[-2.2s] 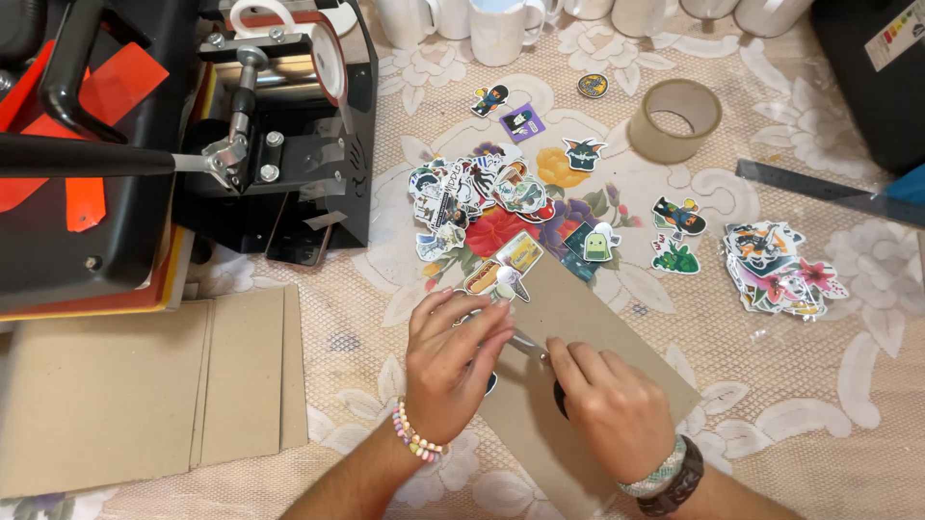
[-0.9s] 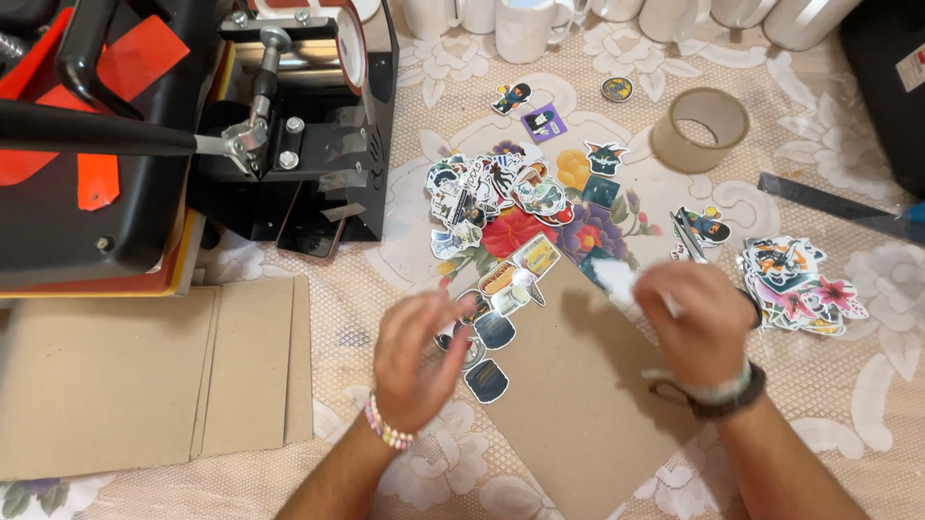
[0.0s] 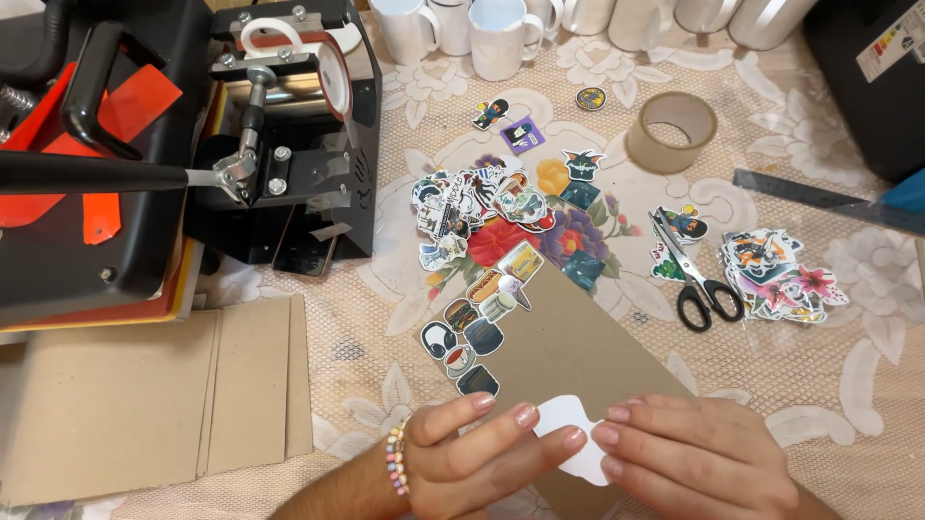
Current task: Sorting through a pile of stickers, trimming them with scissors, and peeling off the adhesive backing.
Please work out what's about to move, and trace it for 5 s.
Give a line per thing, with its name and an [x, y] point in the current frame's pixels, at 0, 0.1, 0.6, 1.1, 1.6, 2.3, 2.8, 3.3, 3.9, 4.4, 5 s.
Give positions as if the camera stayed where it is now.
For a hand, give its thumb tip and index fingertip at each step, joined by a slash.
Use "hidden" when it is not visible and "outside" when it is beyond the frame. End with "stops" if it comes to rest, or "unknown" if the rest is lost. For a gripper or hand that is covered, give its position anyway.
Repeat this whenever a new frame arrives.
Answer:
green bubble tea sticker: [571, 438] [574, 437] [575, 426] [574, 351] [501, 358] [494, 363] [498, 367] [496, 363] [500, 370] stops
small clear tape piece: hidden hidden hidden hidden hidden hidden hidden hidden [508, 362] [519, 367] [532, 379]
left hand: outside/[568, 434] [551, 455]/[572, 436] [555, 516]/[571, 486] [476, 379]/[364, 303] [480, 399]/[463, 333] [480, 397]/[461, 331] [470, 392]/[480, 348] [480, 399]/[475, 339] [493, 400]/[505, 357] [506, 398]/[517, 364] [527, 394]/[522, 370]
right hand: [620, 479]/[602, 462] [608, 471]/[602, 462] [611, 467]/[596, 458] [606, 352]/[597, 356] [500, 344]/[499, 311] [497, 346]/[495, 317] [495, 357]/[499, 303] [488, 351]/[498, 305] [511, 374]/[508, 356] [523, 369]/[528, 369] [541, 376]/[551, 385]

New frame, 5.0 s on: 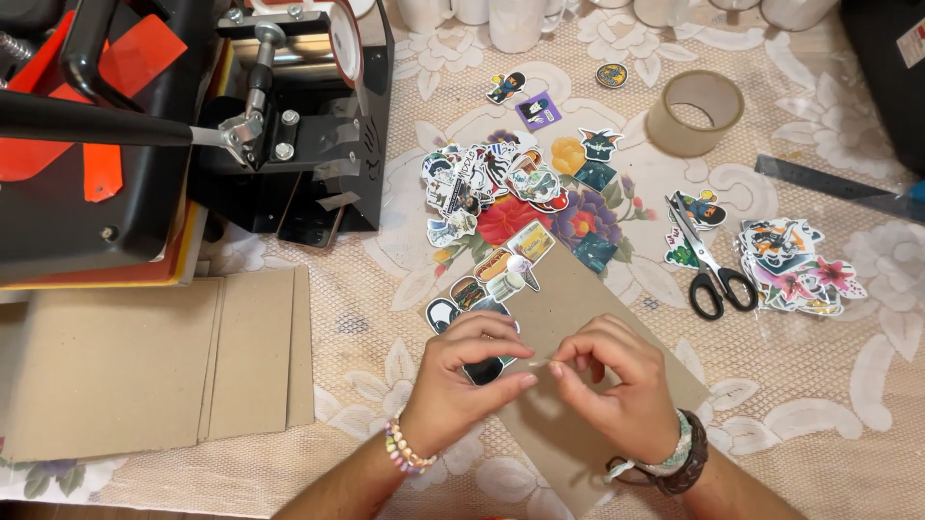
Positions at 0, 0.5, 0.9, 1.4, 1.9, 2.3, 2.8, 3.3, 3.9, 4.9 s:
black-handled scissors: [708, 263] [704, 262] [698, 255] [651, 407] [582, 385] [582, 385] [590, 377] [568, 354] [573, 333] [643, 255]
small clear tape piece: [541, 363] [537, 339] [534, 333] [549, 318] [568, 346] [570, 348] [563, 347] hidden hidden hidden
left hand: [535, 377]/[530, 353] [528, 350]/[529, 340] [517, 338]/[529, 334] [531, 334]/[536, 322] [554, 347]/[558, 341] [556, 346]/[563, 344] [543, 348]/[550, 339] [546, 323]/[550, 307] [518, 320]/[506, 301] [443, 281]/[411, 251]
right hand: [550, 360]/[560, 369] [708, 294]/[728, 280] [703, 291]/[718, 273] [606, 399]/[624, 368] [550, 410]/[567, 394] [552, 409]/[564, 391] [561, 384]/[576, 385] [591, 356]/[583, 348] [595, 345]/[588, 315] [652, 290]/[659, 248]

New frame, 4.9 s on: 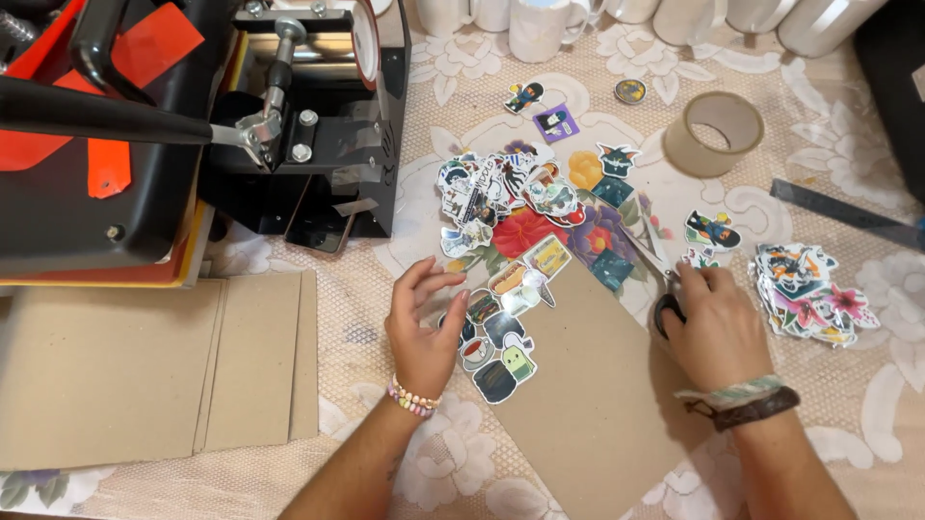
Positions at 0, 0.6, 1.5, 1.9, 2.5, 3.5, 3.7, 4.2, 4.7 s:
burger sticker: hidden hidden [558, 164] [592, 174] [530, 315] [605, 439] [616, 452] [631, 482] [626, 476]
hot dog sticker: hidden hidden [558, 151] [608, 155] [545, 293] hidden hidden hidden hidden
left hand: [465, 294]/[433, 262] [439, 276]/[413, 246] [440, 276]/[415, 246] [441, 280]/[411, 246] [514, 324]/[439, 258] [576, 505]/[596, 469] outside/[595, 465] [630, 499]/[537, 456] [641, 472]/[521, 434]
right hand: [672, 311]/[680, 268] [547, 179]/[544, 166] [570, 149]/[569, 140] [628, 158]/[633, 161] [556, 307]/[556, 287] [646, 452]/[631, 433] [665, 457]/[632, 436] [650, 462]/[621, 454] [660, 457]/[627, 447]

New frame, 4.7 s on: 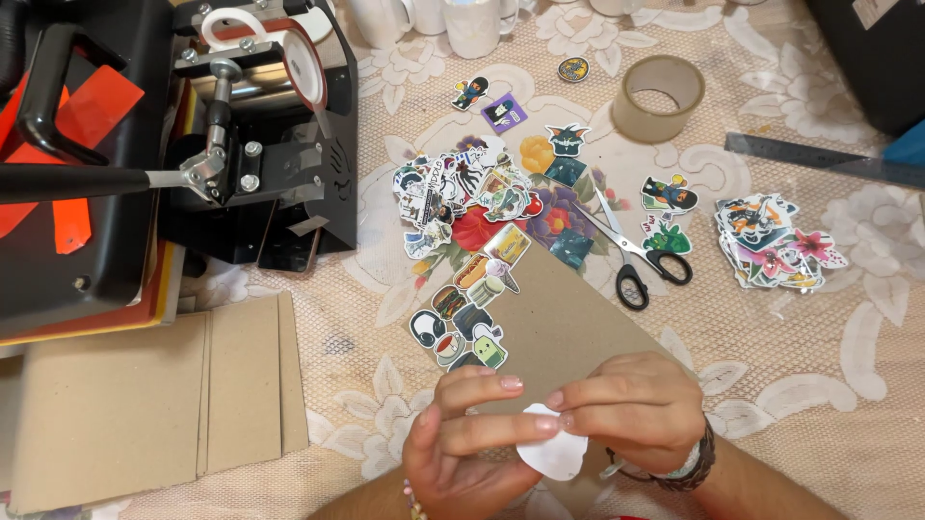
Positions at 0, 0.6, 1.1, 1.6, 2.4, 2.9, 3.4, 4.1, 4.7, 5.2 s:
burger sticker: [552, 443] [546, 419] [541, 410] [534, 338] [531, 261] [534, 260] [535, 260] [536, 260] [542, 264] [534, 261]
hot dog sticker: hidden hidden hidden [565, 333] [565, 333] [565, 333] [565, 333] [565, 333] [579, 318] [558, 289]
left hand: [571, 438]/[429, 414] [531, 414]/[439, 390] [537, 407]/[455, 384] [513, 336]/[493, 285] [518, 258]/[497, 197] [520, 254]/[496, 186] [522, 256]/[497, 188] [526, 260]/[499, 183] [532, 289]/[552, 231] [543, 322]/[533, 252]
right hand: [589, 422]/[563, 416] [583, 413]/[567, 402] [574, 410]/[552, 399] [540, 353]/[566, 330] [549, 293]/[552, 285] [546, 294]/[545, 275] [545, 294]/[545, 273] [543, 297]/[542, 278] [572, 271]/[566, 277] [571, 297]/[585, 261]

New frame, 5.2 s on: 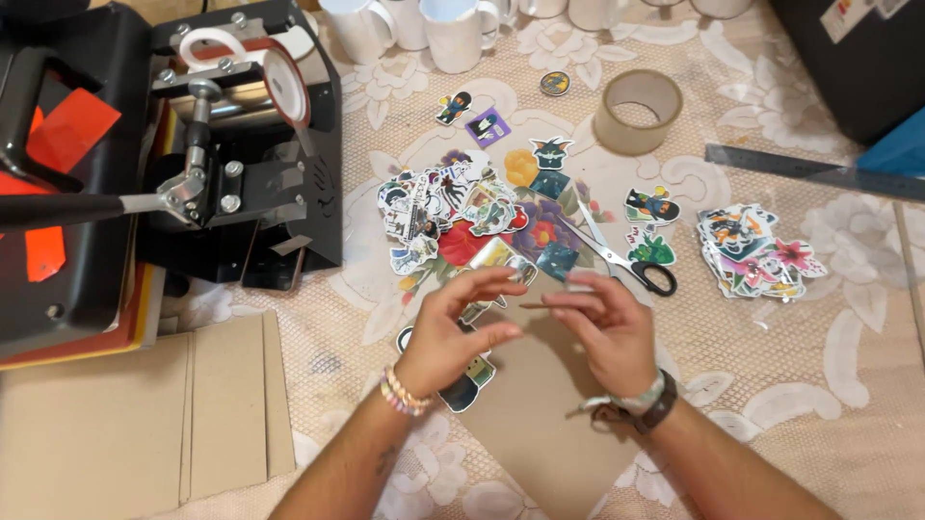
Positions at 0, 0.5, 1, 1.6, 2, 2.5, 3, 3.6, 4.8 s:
hot dog sticker: [541, 305] [542, 435] [555, 431] [551, 426] [492, 453] [493, 318] [443, 372] [460, 434] [486, 315]
left hand: [527, 338]/[515, 268] [508, 412]/[538, 409] [540, 431]/[554, 436] [540, 421]/[550, 423] [480, 427]/[469, 419] [458, 368]/[458, 348] [456, 375]/[453, 351] [471, 436]/[459, 437] [507, 413]/[482, 333]
right hand: [556, 310]/[569, 275] [605, 442]/[587, 447] [614, 445]/[594, 437] [599, 440]/[584, 427] [516, 458]/[517, 452] [512, 305]/[497, 295] [486, 376]/[469, 380] [490, 450]/[485, 436] [501, 311]/[511, 298]

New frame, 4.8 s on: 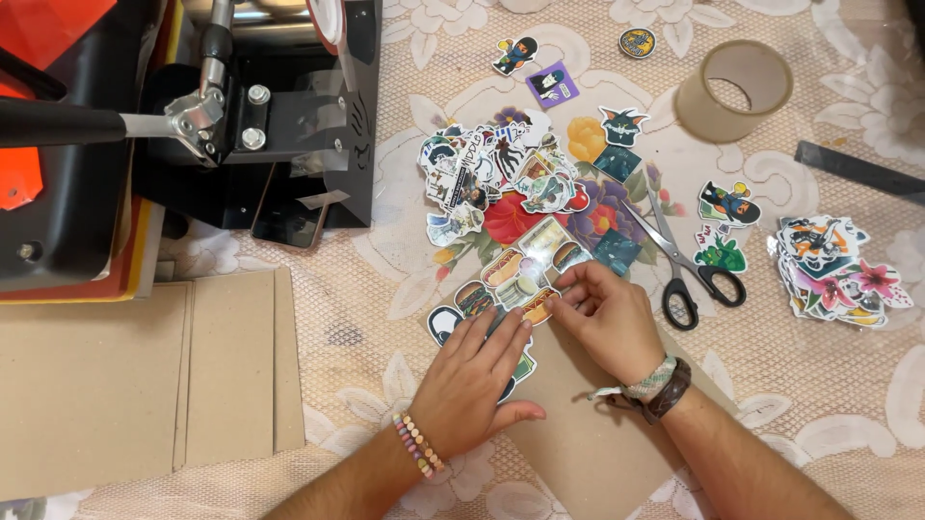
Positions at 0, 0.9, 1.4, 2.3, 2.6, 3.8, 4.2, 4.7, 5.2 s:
clear tape strip: [324, 198] [324, 198] [324, 198] [324, 212] [410, 290] [668, 400] [591, 322] [557, 287] [553, 299]
left hand: [548, 416]/[527, 326] [548, 414]/[528, 325] [547, 418]/[527, 330] [310, 221]/[306, 225] [396, 287]/[391, 292] [626, 393]/[616, 406] [534, 291]/[497, 200] [537, 316]/[550, 241] [537, 316]/[544, 241]
right hand: [548, 302]/[560, 289] [543, 298]/[565, 273] [545, 297]/[564, 283] [568, 285]/[578, 278] [637, 248]/[652, 244] [683, 391]/[747, 358] [588, 320]/[583, 299] [566, 322]/[555, 293] [591, 295]/[564, 298]

